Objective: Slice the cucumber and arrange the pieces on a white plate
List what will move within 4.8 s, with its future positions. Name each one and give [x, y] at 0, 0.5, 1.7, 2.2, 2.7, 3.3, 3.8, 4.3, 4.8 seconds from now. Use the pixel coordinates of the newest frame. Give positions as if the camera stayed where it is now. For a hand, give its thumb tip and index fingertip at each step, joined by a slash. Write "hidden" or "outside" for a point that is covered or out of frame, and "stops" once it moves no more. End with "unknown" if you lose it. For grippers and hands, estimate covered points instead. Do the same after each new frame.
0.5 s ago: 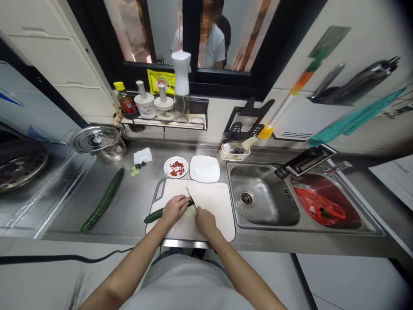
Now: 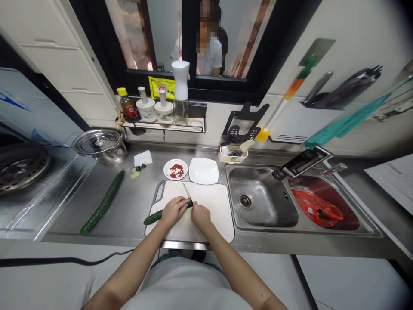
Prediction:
kitchen knife with black handle: [190, 198] [196, 213] [196, 211] [192, 202] [197, 212] [203, 210] [206, 210] [206, 210] [210, 207]
thin cucumber slice: hidden hidden hidden hidden hidden [196, 200] [192, 198] [191, 198] [171, 187]
left hand: [186, 204]/[190, 200] [187, 204]/[191, 200] [187, 204]/[191, 200] [187, 204]/[191, 200] [187, 204]/[191, 200] [180, 195]/[182, 195] [191, 199]/[191, 193] [190, 197]/[190, 197] [170, 186]/[169, 186]
right hand: [195, 207]/[194, 206] [204, 222]/[201, 221] [202, 220]/[199, 219] [199, 212]/[196, 210] [204, 223]/[201, 221] [210, 217]/[206, 212] [209, 216]/[207, 205] [212, 217]/[209, 206] [217, 216]/[215, 206]

